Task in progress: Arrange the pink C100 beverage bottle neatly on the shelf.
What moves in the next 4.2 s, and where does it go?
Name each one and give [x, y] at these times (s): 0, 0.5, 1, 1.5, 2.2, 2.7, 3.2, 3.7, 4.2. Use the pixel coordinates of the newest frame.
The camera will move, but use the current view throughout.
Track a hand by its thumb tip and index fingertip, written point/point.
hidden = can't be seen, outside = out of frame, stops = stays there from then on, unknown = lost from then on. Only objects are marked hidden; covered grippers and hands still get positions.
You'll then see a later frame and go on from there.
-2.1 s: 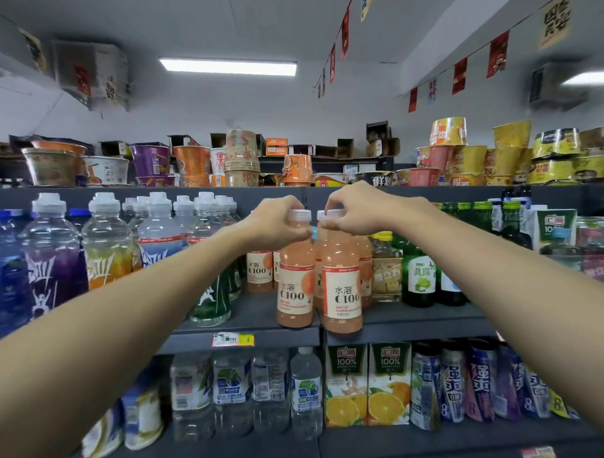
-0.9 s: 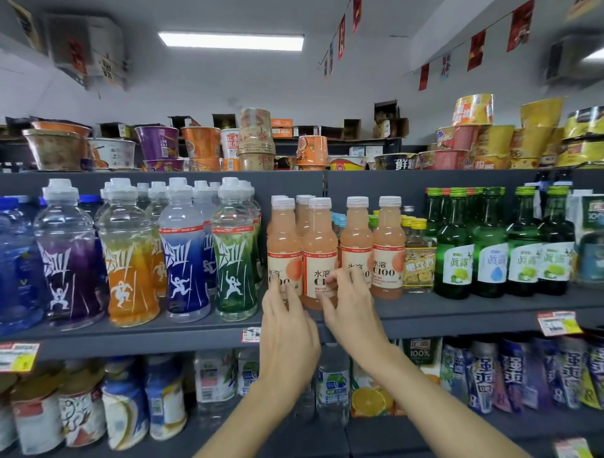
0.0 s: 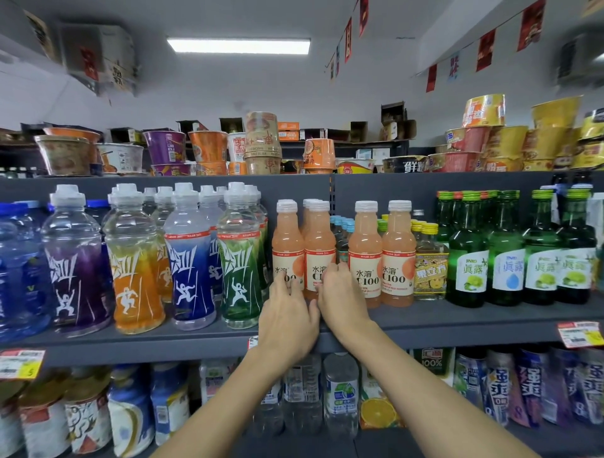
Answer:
pink C100 bottle: [365, 254] [365, 254] [365, 254] [364, 255] [321, 263] [304, 266] [296, 266] stops
pink C100 bottle: [398, 254] [398, 254] [400, 253] [399, 254] [363, 261] [341, 262] [334, 264] stops
left hand: [314, 295]/[299, 280] [314, 293]/[307, 275] [386, 280]/[350, 269] [381, 282]/[351, 274] [338, 293]/[310, 285] [318, 315]/[294, 287] [307, 322]/[286, 290] stops
right hand: [320, 283]/[328, 267] [346, 278]/[339, 273] [387, 277]/[411, 265] [385, 280]/[413, 273] [347, 294]/[374, 280] [330, 311]/[355, 277] [329, 323]/[345, 279] stops

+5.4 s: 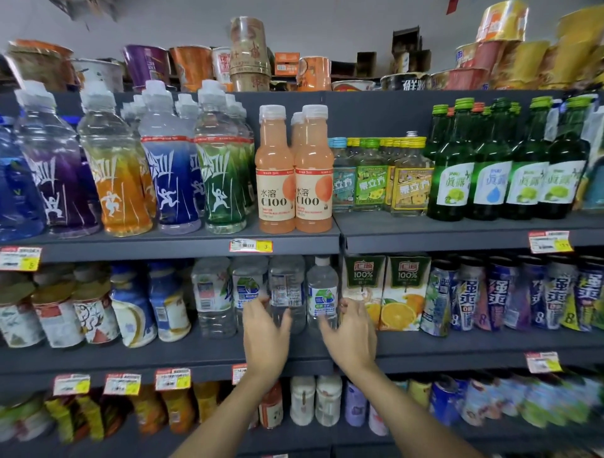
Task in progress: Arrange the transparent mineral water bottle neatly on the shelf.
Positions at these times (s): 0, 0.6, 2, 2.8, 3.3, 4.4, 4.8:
small clear water bottle: [322, 295] [326, 297] [362, 306] [361, 307] [360, 306] [349, 309] [344, 308]
large clear water bottle with blue label: [287, 291] [287, 294] [293, 299] [292, 297] [303, 301] stops
left hand: [286, 311]/[270, 301] [296, 323]/[268, 320] [294, 336]/[282, 318] [317, 324]/[278, 313] [301, 332]/[289, 300] [298, 334]/[283, 300] [308, 337]/[297, 308]
right hand: [320, 315]/[340, 304] [312, 317]/[340, 312] [353, 331]/[375, 321] [351, 331]/[374, 322] [349, 330]/[372, 322] [338, 337]/[360, 326] [338, 343]/[352, 330]

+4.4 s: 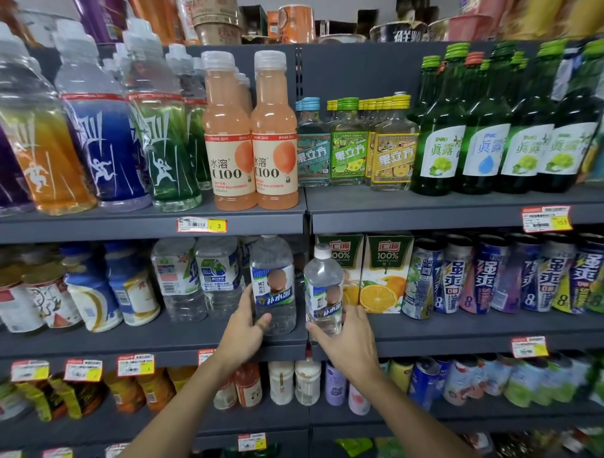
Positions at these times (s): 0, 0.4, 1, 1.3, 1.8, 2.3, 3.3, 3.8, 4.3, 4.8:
small clear water bottle: [324, 292] [319, 290] [301, 292] stops
large clear water bottle with blue label: [274, 283] [271, 284] [260, 287] stops
large clear water bottle with blue label: [221, 277] [221, 277] [221, 277] [221, 277] [221, 277] [221, 277] [219, 277] [218, 277] [208, 277] [212, 274]
clear water bottle with green label: [179, 278] [179, 278] [179, 278] [179, 278] [179, 278] [179, 278] [178, 274] [177, 276] [164, 278] [156, 283]
left hand: [268, 317]/[255, 282] [280, 321]/[267, 290] [268, 339]/[256, 295] [261, 336]/[256, 298] [266, 339]/[256, 299] [249, 317]/[237, 295] [196, 299]/[158, 289] [196, 298]/[160, 290] [182, 306]/[145, 298] [170, 312]/[135, 299]
right hand: [309, 321]/[336, 309] [311, 328]/[327, 313] [297, 332]/[309, 313] [296, 332]/[309, 311] [296, 335]/[309, 311] [291, 331]/[317, 310] [206, 308]/[250, 295] [205, 301]/[245, 289] [198, 296]/[241, 285] [190, 288]/[231, 292]

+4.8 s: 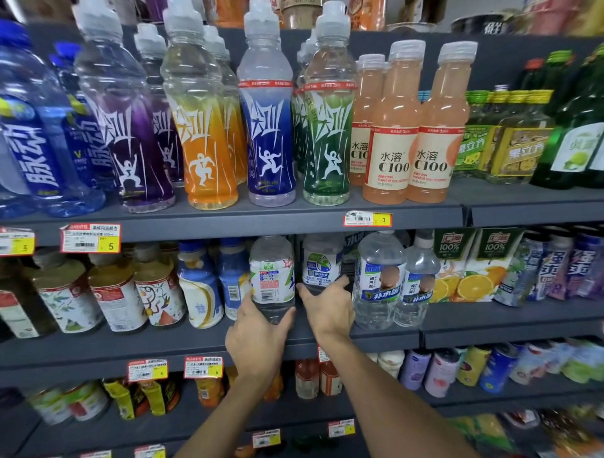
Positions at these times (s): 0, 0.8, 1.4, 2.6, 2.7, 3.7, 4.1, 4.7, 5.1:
large clear water bottle with blue label: [322, 267] [322, 281] [322, 281] [330, 280] stops
clear water bottle with green label: [273, 278] [272, 280] [272, 280] [272, 280] [272, 280] [273, 279] [282, 282] stops
left hand: [292, 306]/[249, 294] [300, 319]/[288, 309] [330, 314]/[305, 310] [320, 324]/[320, 315] [323, 328]/[317, 314] [300, 308]/[249, 307] [302, 315]/[265, 293] [289, 321]/[265, 287] [290, 322]/[271, 287]
right hand: [300, 282]/[338, 285] [323, 312]/[337, 294] [337, 311]/[346, 281] [337, 322]/[351, 321] [336, 327]/[351, 328] [324, 323]/[343, 350] [324, 323]/[346, 351] [335, 327]/[354, 328] [331, 328]/[355, 337]

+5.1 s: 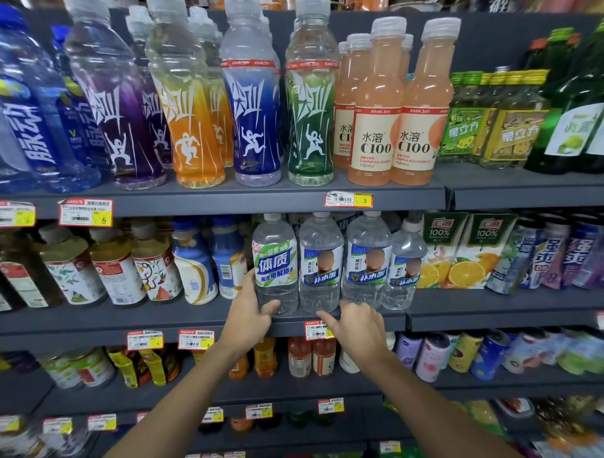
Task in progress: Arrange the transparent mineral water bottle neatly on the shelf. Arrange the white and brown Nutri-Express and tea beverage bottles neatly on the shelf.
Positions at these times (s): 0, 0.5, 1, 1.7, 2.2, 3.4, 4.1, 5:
left hand: [279, 300]/[261, 267] [278, 315]/[267, 269] [278, 317]/[267, 270] [199, 293]/[185, 286] [199, 291]/[183, 291] [204, 287]/[184, 281] [195, 302]/[174, 292] [202, 315]/[186, 291]
right hand: [318, 308]/[343, 317] [317, 311]/[346, 322] [317, 310]/[342, 317] [245, 315]/[253, 321] [216, 288]/[250, 274] [218, 301]/[240, 288] [220, 304]/[242, 296] [222, 312]/[244, 292]

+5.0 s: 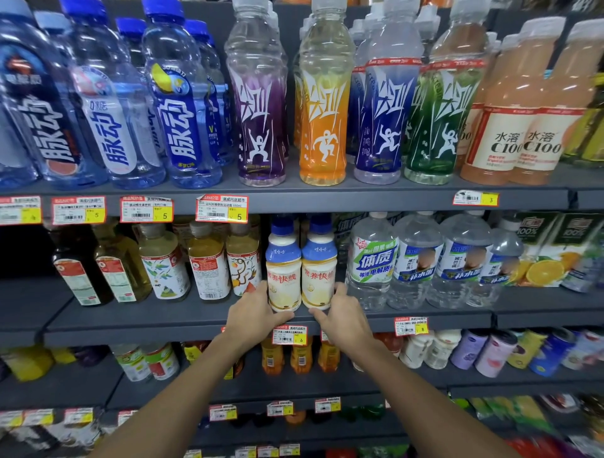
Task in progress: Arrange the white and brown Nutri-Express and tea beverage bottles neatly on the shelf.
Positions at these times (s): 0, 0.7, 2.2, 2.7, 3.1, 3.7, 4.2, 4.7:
brown tea bottle with white and red label: [208, 262] [208, 262] [208, 262] [208, 262] [208, 260] [198, 270] stops
left hand: [294, 311]/[271, 286] [294, 311]/[272, 286] [225, 291]/[207, 289] [215, 286]/[194, 290] [222, 281]/[198, 282] [210, 297]/[196, 281] [199, 305]/[190, 276] [214, 295]/[185, 290]
right hand: [313, 308]/[331, 289] [314, 310]/[333, 294] [285, 307]/[296, 318] [226, 291]/[254, 282] [232, 283]/[272, 266] [228, 301]/[253, 292] [231, 305]/[260, 282] [229, 303]/[255, 292]

